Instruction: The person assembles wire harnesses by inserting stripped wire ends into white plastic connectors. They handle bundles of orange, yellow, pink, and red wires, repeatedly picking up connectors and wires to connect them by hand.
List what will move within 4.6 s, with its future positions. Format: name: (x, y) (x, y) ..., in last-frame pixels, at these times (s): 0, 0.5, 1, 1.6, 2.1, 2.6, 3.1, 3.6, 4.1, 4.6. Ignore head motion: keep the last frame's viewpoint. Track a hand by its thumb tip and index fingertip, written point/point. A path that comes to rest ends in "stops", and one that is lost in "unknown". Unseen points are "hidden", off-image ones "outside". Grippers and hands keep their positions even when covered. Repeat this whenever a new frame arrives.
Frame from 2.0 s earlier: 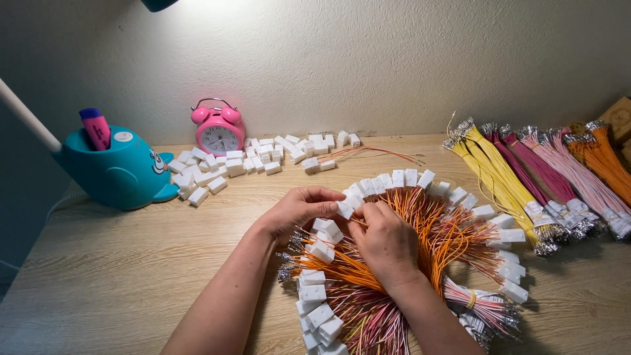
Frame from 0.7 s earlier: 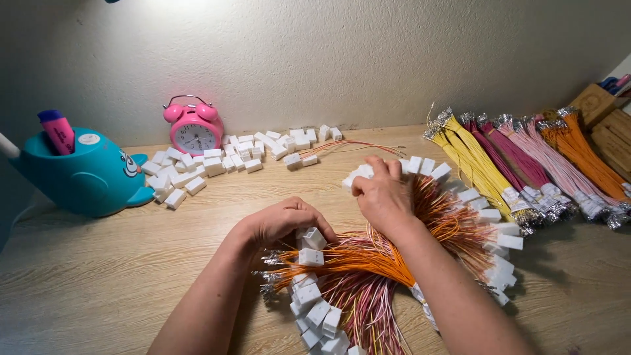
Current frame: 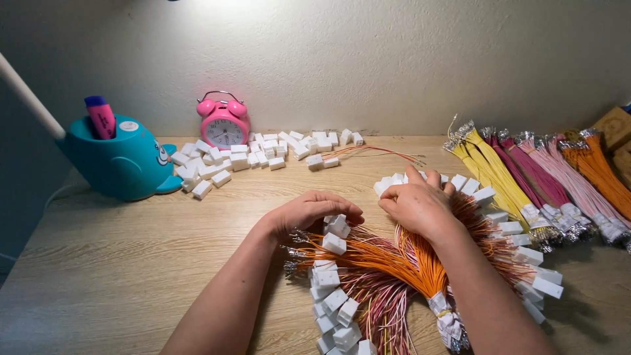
small bunch of orange wires: hidden hidden hidden (341, 196) (361, 195) (359, 202) (371, 197) (373, 197) (365, 201) (384, 192)
left hand: (351, 209)/(365, 213) (331, 197)/(338, 210) (339, 195)/(345, 208) (339, 199)/(341, 212) (342, 195)/(353, 198) (350, 202)/(347, 202) (353, 205)/(353, 202) (355, 207)/(354, 205) stops
right hand: (385, 199)/(380, 203) (321, 217)/(316, 218) (316, 236)/(328, 236) (335, 201)/(339, 214) (361, 191)/(355, 209) (359, 205)/(350, 216) (363, 204)/(360, 219) (361, 200)/(358, 220) (351, 210)/(354, 218) (376, 188)/(368, 207)

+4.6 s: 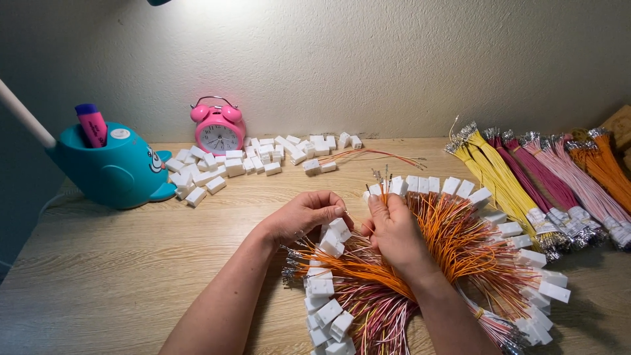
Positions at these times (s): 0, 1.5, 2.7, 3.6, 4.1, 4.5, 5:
small bunch of orange wires: (384, 198) (389, 198) (384, 206) (384, 206) (380, 207) (378, 207) (374, 209)
left hand: (351, 214)/(349, 215) (342, 209)/(356, 202) (347, 208)/(350, 203) (348, 211)/(355, 200) stops
right hand: (375, 194)/(367, 214) (377, 206)/(374, 212) (375, 219)/(380, 234) (377, 215)/(384, 233) (372, 216)/(377, 231) stops

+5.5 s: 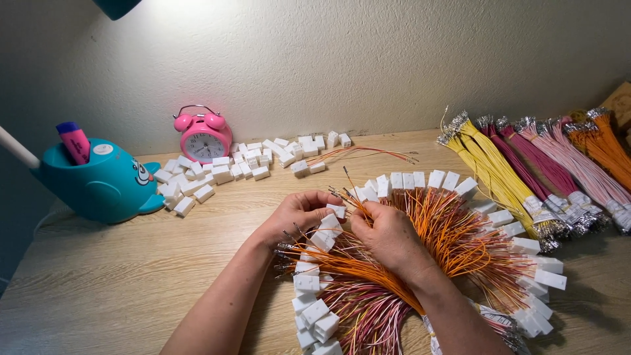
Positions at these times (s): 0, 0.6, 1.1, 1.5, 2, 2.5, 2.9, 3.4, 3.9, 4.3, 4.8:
small bunch of orange wires: (362, 208) (362, 206) (373, 200) (371, 200) (367, 202) (362, 204) (359, 205) (364, 200) (337, 215) (344, 207) (361, 203)
left hand: (339, 215)/(342, 202) (338, 215)/(342, 201) (333, 201)/(343, 199) (331, 201)/(341, 199) (334, 202)/(343, 198) (336, 203)/(345, 198) (338, 207)/(344, 201) (343, 202)/(347, 196) (338, 200)/(344, 204) (338, 200)/(344, 203) (338, 206)/(345, 190)
right hand: (352, 218)/(358, 231) (355, 218)/(358, 227) (364, 218)/(367, 225) (363, 217)/(363, 222) (361, 216)/(363, 221) (357, 213)/(361, 220) (354, 212)/(359, 219) (357, 214)/(357, 219) (332, 228)/(336, 222) (340, 217)/(346, 223) (357, 206)/(354, 214)

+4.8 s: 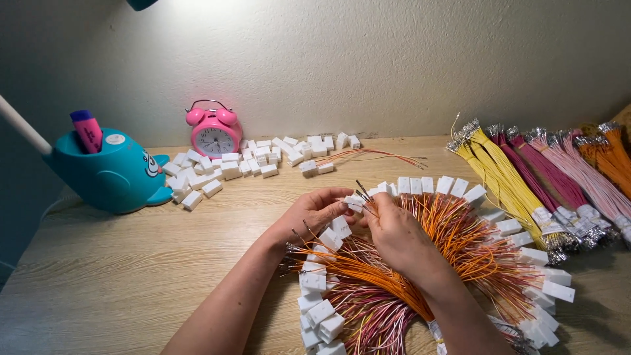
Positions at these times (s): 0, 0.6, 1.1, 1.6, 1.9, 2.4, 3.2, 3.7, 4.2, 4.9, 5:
small bunch of orange wires: (371, 205) (385, 200) (386, 201) (390, 200) (390, 205) (383, 214) (386, 213) (382, 213) (377, 213) (377, 207) (376, 208)
left hand: (347, 207)/(354, 192) (322, 219)/(347, 222) (329, 217)/(345, 219) (346, 205)/(356, 196) (344, 206)/(353, 198) (345, 208)/(353, 203) (347, 215)/(354, 202) stops
right hand: (366, 208)/(363, 216) (385, 202)/(377, 211) (379, 200)/(371, 213) (376, 200)/(372, 210) (377, 212)/(378, 224) (379, 216)/(382, 226) (369, 223)/(372, 230) (373, 218)/(378, 224) (372, 219)/(374, 222) stops

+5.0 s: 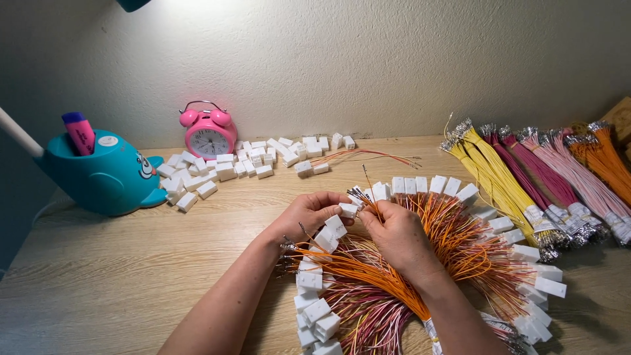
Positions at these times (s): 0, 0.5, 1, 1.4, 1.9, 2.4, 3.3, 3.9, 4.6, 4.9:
small bunch of orange wires: (371, 207) (394, 189) (374, 197) (366, 206) (374, 205) (374, 202) (392, 201) (389, 203) (384, 204) (381, 204)
white plastic connector: hidden hidden hidden hidden hidden hidden (347, 226) (337, 232) (356, 205) (351, 207)
left hand: (345, 211)/(351, 201) (347, 205)/(354, 195) (342, 202)/(354, 192) (351, 206)/(352, 202) (347, 210)/(348, 206) (344, 195)/(358, 212) (324, 255)/(324, 258) (331, 260)/(331, 257) (356, 205)/(354, 198) (349, 222)/(352, 200)
right hand: (365, 217)/(365, 222) (381, 194)/(379, 215) (364, 203)/(363, 225) (359, 209)/(356, 224) (360, 210)/(362, 227) (368, 205)/(362, 219) (383, 200)/(377, 213) (383, 206)/(379, 215) (382, 206)/(379, 218) (377, 209)/(374, 220)

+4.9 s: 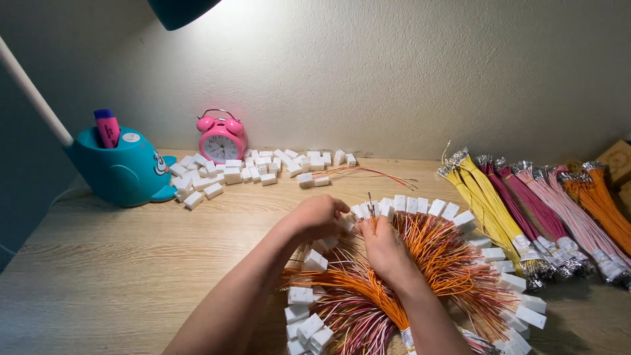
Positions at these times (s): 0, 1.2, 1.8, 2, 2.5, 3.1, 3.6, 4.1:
right hand: (369, 222)/(365, 233) (364, 232)/(366, 236) (367, 231)/(370, 237) (365, 230)/(369, 237) (361, 231)/(365, 235) stops

